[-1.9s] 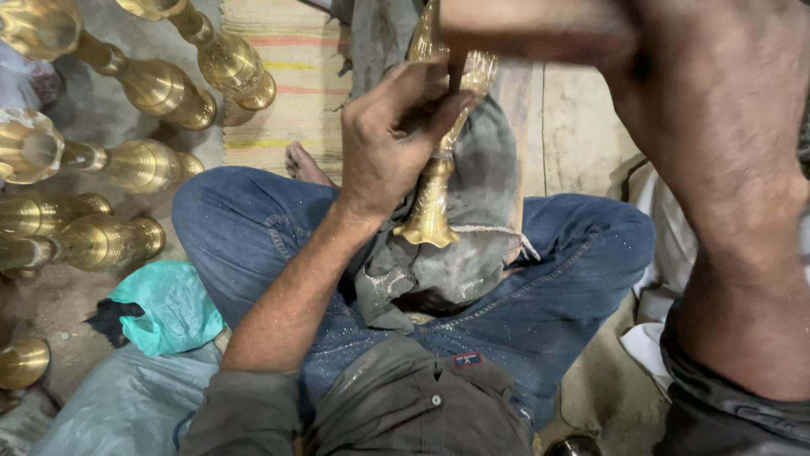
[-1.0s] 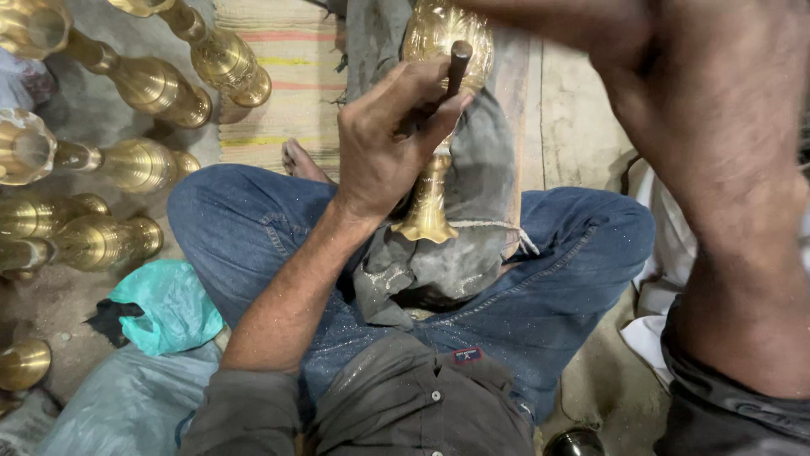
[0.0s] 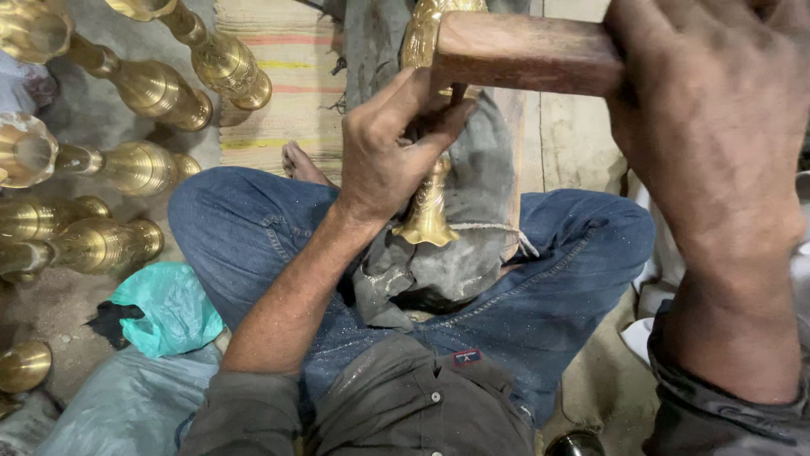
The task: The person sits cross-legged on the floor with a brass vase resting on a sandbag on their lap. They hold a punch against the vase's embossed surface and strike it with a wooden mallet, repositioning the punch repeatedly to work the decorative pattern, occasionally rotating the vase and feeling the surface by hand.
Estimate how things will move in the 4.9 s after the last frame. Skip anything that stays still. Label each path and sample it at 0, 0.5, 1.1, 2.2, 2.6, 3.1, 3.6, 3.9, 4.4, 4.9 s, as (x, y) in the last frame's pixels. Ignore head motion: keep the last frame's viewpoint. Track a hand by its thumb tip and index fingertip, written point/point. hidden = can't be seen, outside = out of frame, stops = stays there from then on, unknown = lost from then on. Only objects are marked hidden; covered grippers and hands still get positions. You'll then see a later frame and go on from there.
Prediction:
engraved brass vase: (440, 124) (440, 124) (445, 93) (448, 112) stops
dark metal punch: (457, 95) (411, 71) (352, 41) (430, 54) (459, 59) (458, 57) (456, 55) (457, 55) (459, 53) (456, 63)
wooden mallet: (563, 57) (564, 67) (527, 32) (540, 24) (604, 14) (633, 3) (567, 22) (578, 17) (620, 16) (569, 27)
left hand: (467, 113)/(453, 79) (473, 124)/(466, 92) (363, 42)/(353, 21) (468, 88)/(454, 62) (469, 87)/(459, 52) (467, 89)/(456, 51) (465, 88)/(455, 49) (467, 87)/(457, 44) stops
right hand: (627, 86)/(642, 63) (603, 89)/(637, 82) outside (598, 41)/(601, 3) (654, 37)/(655, 12) (651, 51)/(655, 30) (648, 60)/(667, 37) (638, 57)/(656, 30) (636, 51)/(651, 28) (644, 58)/(654, 37)

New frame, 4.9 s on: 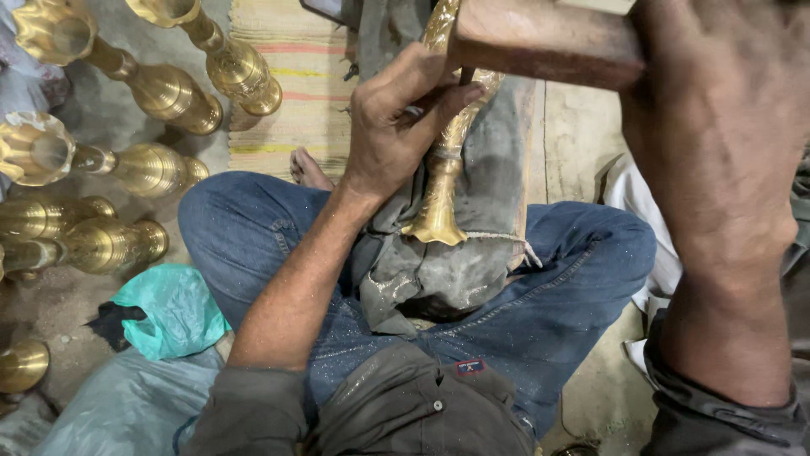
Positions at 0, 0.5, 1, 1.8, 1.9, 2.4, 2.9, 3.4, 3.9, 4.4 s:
dark metal punch: (466, 76) (463, 70) (460, 77) (460, 71) (460, 71) (474, 63) (476, 63) (477, 64) (474, 73) (479, 68)
wooden mallet: (576, 46) (590, 34) (580, 43) (579, 58) (591, 38) (631, 27) (596, 34) (650, 39) (574, 46) (628, 39)
right hand: (648, 78)/(658, 57) (657, 79)/(663, 48) (656, 81)/(658, 46) (656, 85)/(663, 69) (651, 78)/(659, 61) (634, 59)/(652, 40) (610, 72)/(648, 42) (606, 79)/(643, 52) (625, 82)/(646, 61) (619, 80)/(651, 71)

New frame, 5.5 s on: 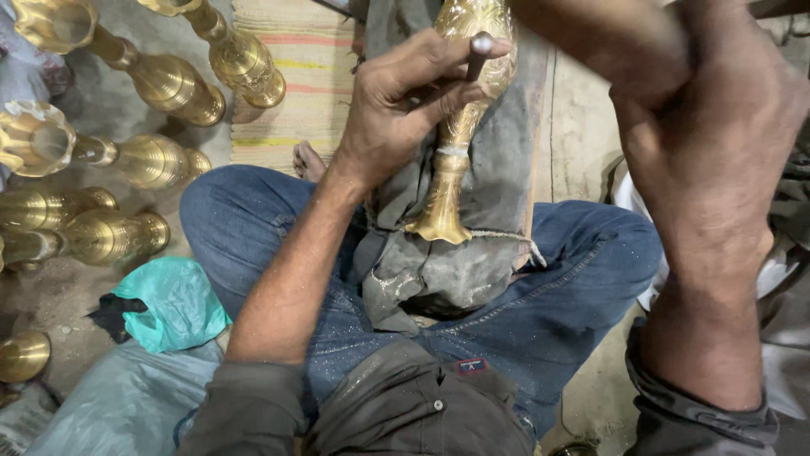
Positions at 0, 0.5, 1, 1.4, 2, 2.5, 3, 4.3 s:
engraved brass vase: (463, 119) (463, 119) (463, 119) (463, 119) (463, 119) (465, 94) (473, 139) (473, 139)
dark metal punch: (476, 63) (489, 50) (488, 57) (482, 64) (455, 43) (418, 22) (492, 82) (486, 82)
wooden mallet: (620, 41) (611, 33) (598, 38) (590, 37) (577, 20) (541, 43) (549, 45) (610, 60)
left hand: (485, 99)/(491, 57) (489, 90)/(485, 35) (489, 87)/(486, 38) (485, 103)/(489, 58) (460, 77)/(459, 37) (435, 62)/(426, 13) (485, 110)/(495, 65) (477, 114)/(487, 72)
right hand: (649, 79)/(670, 39) (643, 74)/(675, 52) (670, 69)/(681, 53) (644, 79)/(662, 58) (586, 59)/(630, 12) (484, 74)/outside (546, 82)/(578, 36) (585, 98)/(612, 90)

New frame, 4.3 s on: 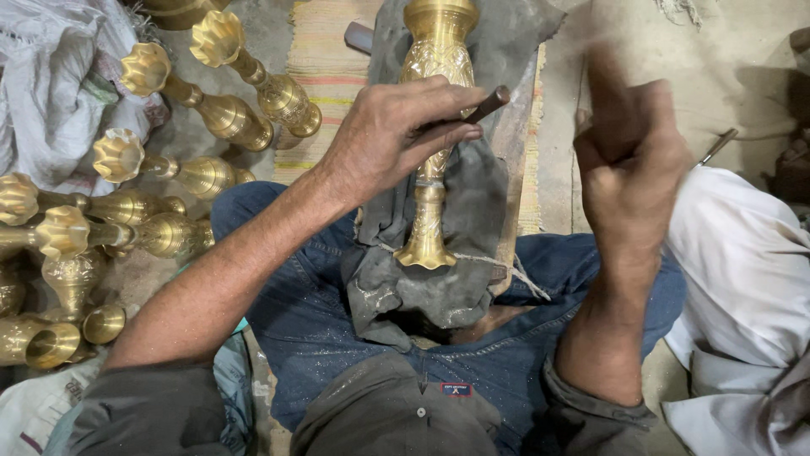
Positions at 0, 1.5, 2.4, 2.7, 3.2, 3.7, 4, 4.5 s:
dark metal punch: (478, 111) (478, 114) (483, 113) (463, 116) (477, 116) (461, 122) (476, 119) (498, 115)
wooden mallet: (613, 89) (620, 89) (565, 104) (569, 102) (587, 115) (554, 103) (562, 120) (600, 94)
left hand: (471, 141)/(479, 102) (468, 140)/(479, 102) (470, 138)/(479, 101) (454, 143)/(468, 100) (465, 141)/(476, 102) (452, 148)/(459, 103) (469, 145)/(478, 100) (490, 147)/(494, 110)
right hand: (590, 126)/(615, 117) (579, 128)/(600, 116) (590, 120)/(601, 113) (591, 120)/(610, 115) (583, 137)/(608, 116) (573, 138)/(592, 119) (576, 149)/(591, 117) (614, 128)/(640, 108)

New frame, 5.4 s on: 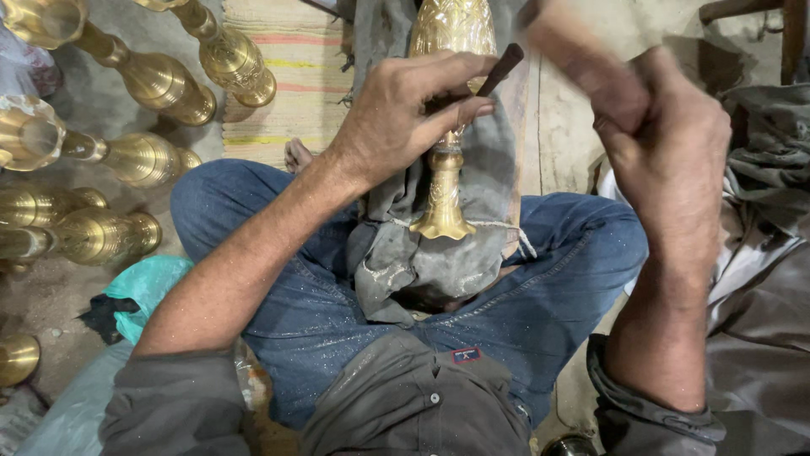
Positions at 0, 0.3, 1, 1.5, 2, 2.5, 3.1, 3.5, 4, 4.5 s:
wooden mallet: (595, 68) (641, 62) (587, 71) (612, 66) (647, 61) (629, 63) (618, 59) (592, 59) (633, 52) (629, 49)
right hand: (593, 106)/(633, 79) (598, 108)/(636, 84) (615, 105)/(639, 95) (621, 106)/(650, 73) (627, 108)/(656, 73) (623, 120)/(649, 78) (620, 106)/(650, 72) (630, 102)/(660, 78) (631, 105)/(653, 49) (630, 92)/(653, 54)

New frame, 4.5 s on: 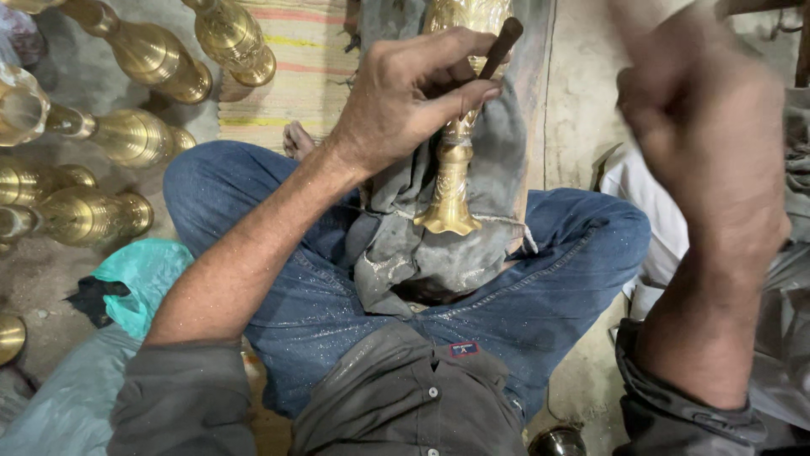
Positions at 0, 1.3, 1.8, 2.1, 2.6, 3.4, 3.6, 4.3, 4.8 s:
engraved brass vase: (461, 124) (461, 124) (461, 124) (461, 124) (463, 80) (444, 77) stops
dark metal punch: (497, 52) (486, 47) (481, 45) (479, 46) (364, 50) (466, 61) (468, 56) (465, 55) (462, 63)
wooden mallet: (645, 44) (676, 20) (671, 14) (666, 15) (549, 1) (547, 24) (571, 23) (587, 32) (569, 43)
left hand: (490, 93)/(494, 47) (488, 91)/(484, 42) (483, 90)/(483, 43) (482, 91)/(476, 42) (404, 80)/(394, 42) (467, 100)/(459, 47) stops
right hand: (643, 90)/(670, 51) (661, 61)/(669, 42) (657, 60)/(678, 78) (649, 58)/(678, 49) (507, 64)/outside (516, 65)/(550, 3) (576, 65)/(598, 4) (601, 70)/(633, 39) (617, 70)/(633, 48)

